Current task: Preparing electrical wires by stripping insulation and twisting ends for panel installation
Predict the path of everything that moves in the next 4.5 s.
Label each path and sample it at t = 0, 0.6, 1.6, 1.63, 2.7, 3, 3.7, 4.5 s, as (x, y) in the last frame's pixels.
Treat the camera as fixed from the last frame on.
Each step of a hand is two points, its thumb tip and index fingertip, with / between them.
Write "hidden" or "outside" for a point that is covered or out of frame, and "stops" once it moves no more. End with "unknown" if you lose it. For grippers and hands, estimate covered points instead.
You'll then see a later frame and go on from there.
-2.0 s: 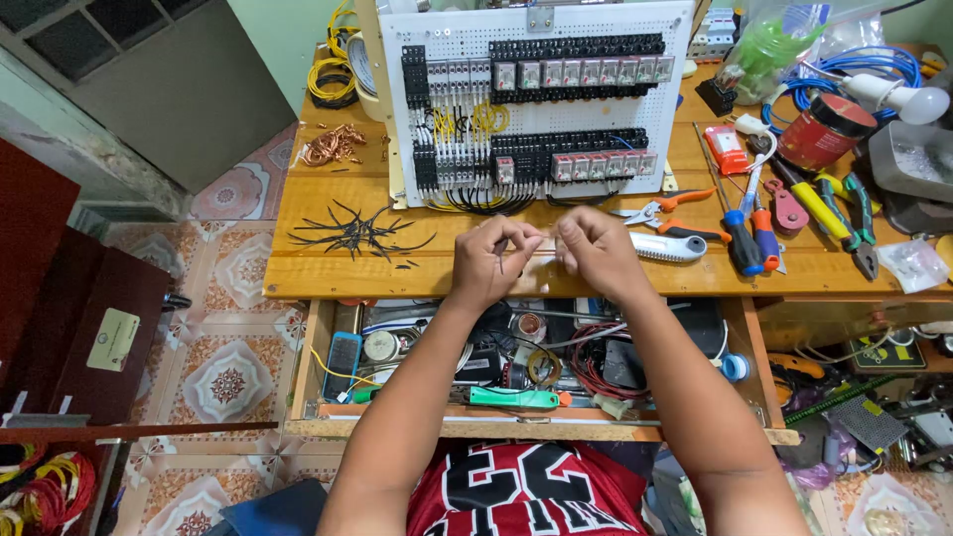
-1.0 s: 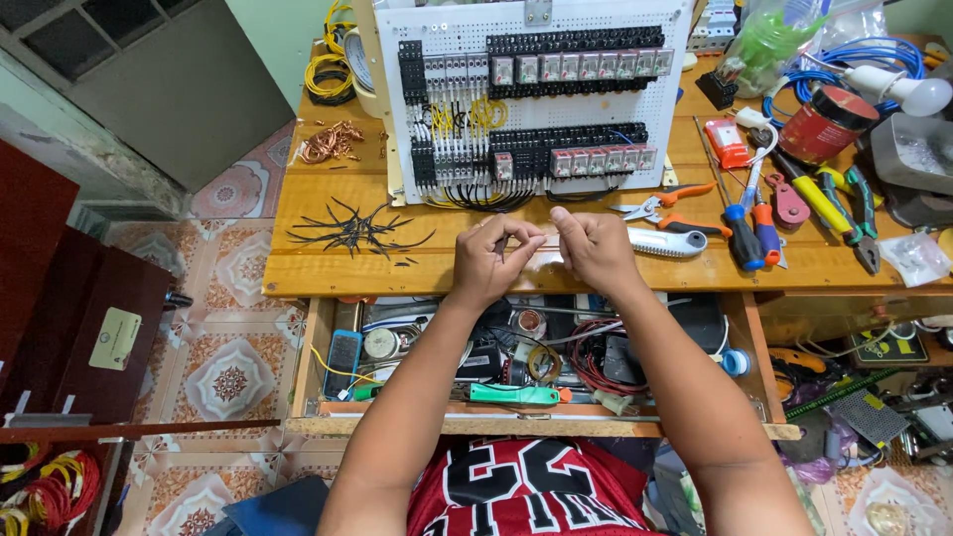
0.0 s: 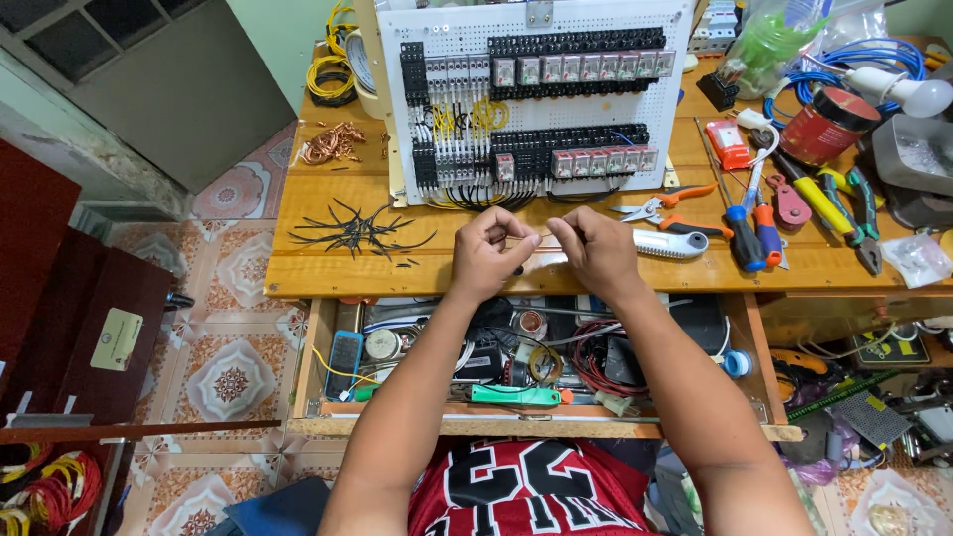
left hand: (538, 240)/(522, 236) (530, 232)/(517, 235) (540, 235)/(527, 242) (536, 234)/(524, 237) (523, 231)/(512, 210) (522, 228)/(511, 209) (535, 227)/(517, 225) (524, 217)/(530, 214)
right hand: (553, 221)/(565, 231) (556, 221)/(568, 187) (564, 204)/(569, 255) (567, 204)/(568, 239) (546, 224)/(550, 242) (564, 209)/(556, 220) (559, 219)/(558, 213) (543, 234)/(529, 219)

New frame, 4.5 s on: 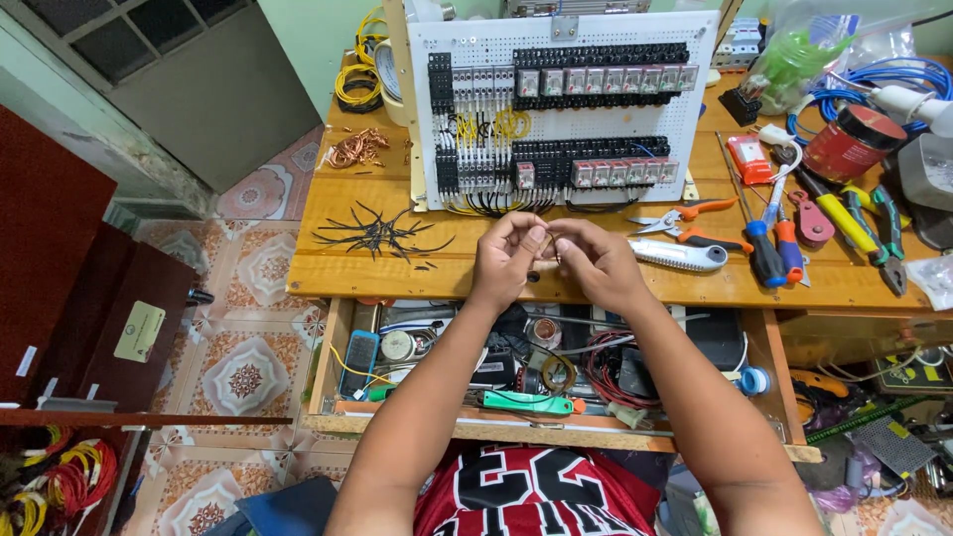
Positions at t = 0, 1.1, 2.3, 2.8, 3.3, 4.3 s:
thin black-insulated copper wire: (548, 238) (533, 251) (535, 248) (534, 253) (534, 249) (538, 257)
left hand: (542, 226)/(548, 223) (522, 216)/(525, 237) (525, 221)/(531, 241) (516, 218)/(525, 230) (522, 217)/(530, 230) (539, 236)/(536, 256)
right hand: (560, 243)/(547, 227) (539, 257)/(536, 254) (569, 247)/(566, 247) (556, 250)/(549, 238) (555, 248)/(555, 217) (543, 263)/(547, 268)

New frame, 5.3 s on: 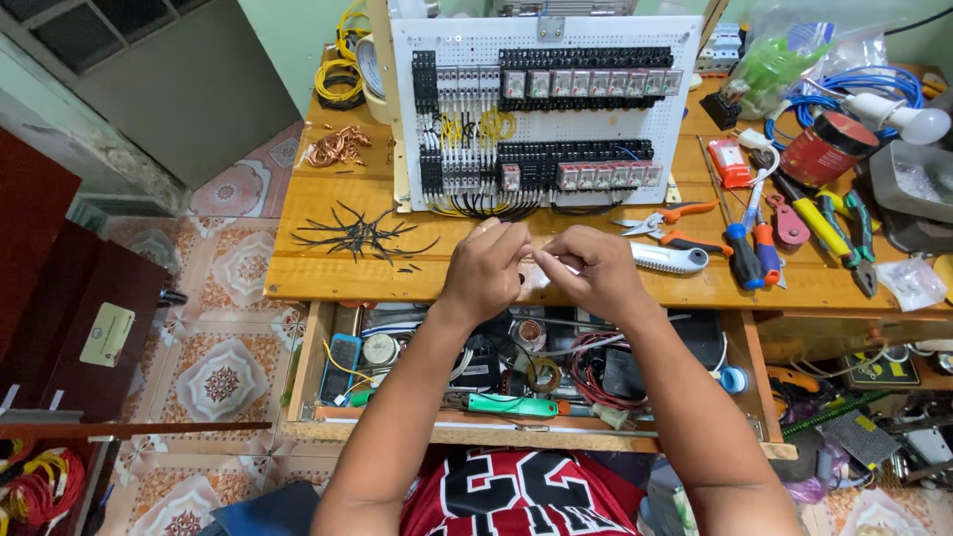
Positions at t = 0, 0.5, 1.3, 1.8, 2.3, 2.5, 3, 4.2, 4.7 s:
thin black-insulated copper wire: (532, 250) (432, 251) (401, 235) (412, 235) (513, 229) (564, 224) (566, 242) (547, 247) (538, 245)
left hand: (532, 243)/(520, 255) (419, 227)/(417, 245) (388, 231)/(393, 228) (395, 227)/(397, 222) (487, 229)/(488, 227) (520, 231)/(520, 231) (529, 252)/(536, 246) (532, 254)/(547, 248) (526, 253)/(533, 243)
right hand: (538, 256)/(542, 261) (578, 250)/(589, 238) (414, 246)/(415, 247) (419, 225)/(414, 217) (532, 235)/(522, 232) (601, 219)/(602, 215) (631, 212)/(635, 207) (559, 248)/(557, 243) (545, 236)/(557, 236)

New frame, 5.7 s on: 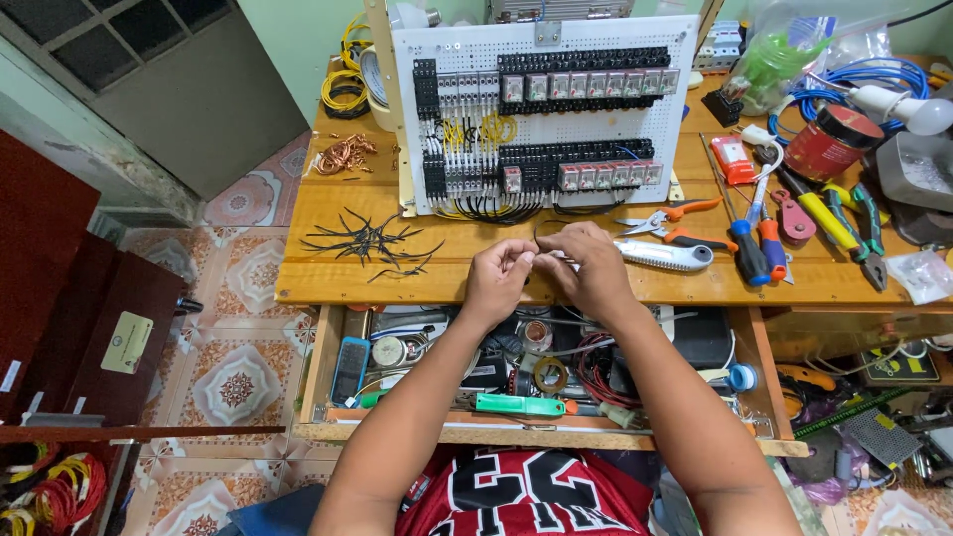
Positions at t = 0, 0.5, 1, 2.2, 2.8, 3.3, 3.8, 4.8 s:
right hand: (543, 257)/(537, 244) (545, 253)/(537, 242) (541, 249)/(536, 244) (550, 252)/(549, 259) (558, 253)/(555, 253) (547, 252)/(545, 223) (552, 254)/(557, 253) (551, 255)/(554, 258)

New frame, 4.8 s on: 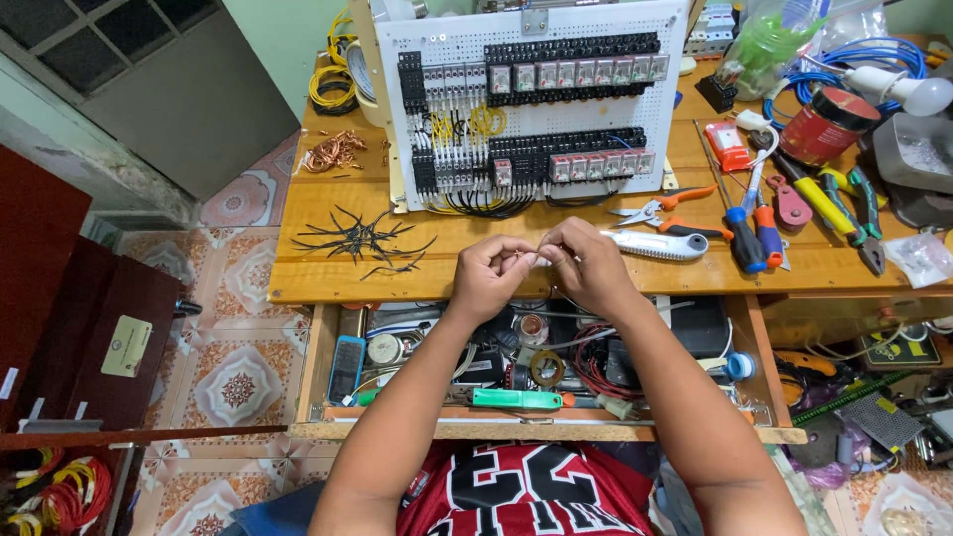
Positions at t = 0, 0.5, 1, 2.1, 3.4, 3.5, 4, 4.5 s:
right hand: (543, 247)/(547, 250) (542, 245)/(543, 245) (545, 242)/(544, 241) (548, 237)/(562, 225) (540, 247)/(539, 249) (545, 246)/(540, 252) (533, 243)/(536, 237) (539, 254)/(531, 246)

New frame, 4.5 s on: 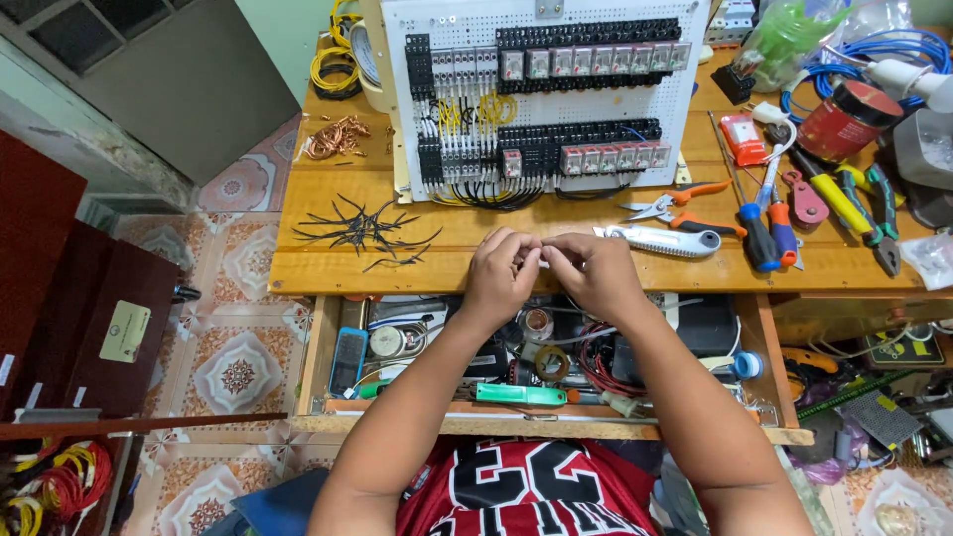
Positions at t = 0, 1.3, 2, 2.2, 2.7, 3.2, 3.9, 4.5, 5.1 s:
thin black-insulated copper wire: (541, 246) (545, 242) (553, 249) (551, 248) (548, 246) (544, 246) (534, 246) (530, 238) (521, 217)
left hand: (535, 250)/(538, 246) (534, 242)/(539, 240) (542, 260)/(549, 252) (542, 257)/(550, 250) (539, 246)/(547, 244) (535, 243)/(544, 246) (506, 234)/(512, 238) (509, 226)/(518, 226) (480, 210)/(487, 215)
right hand: (548, 250)/(539, 241) (554, 242)/(545, 236) (555, 256)/(560, 253) (554, 251)/(559, 250) (552, 246)/(554, 246) (553, 248)/(544, 250) (552, 251)/(555, 268) (544, 249)/(536, 246) (572, 223)/(570, 224)

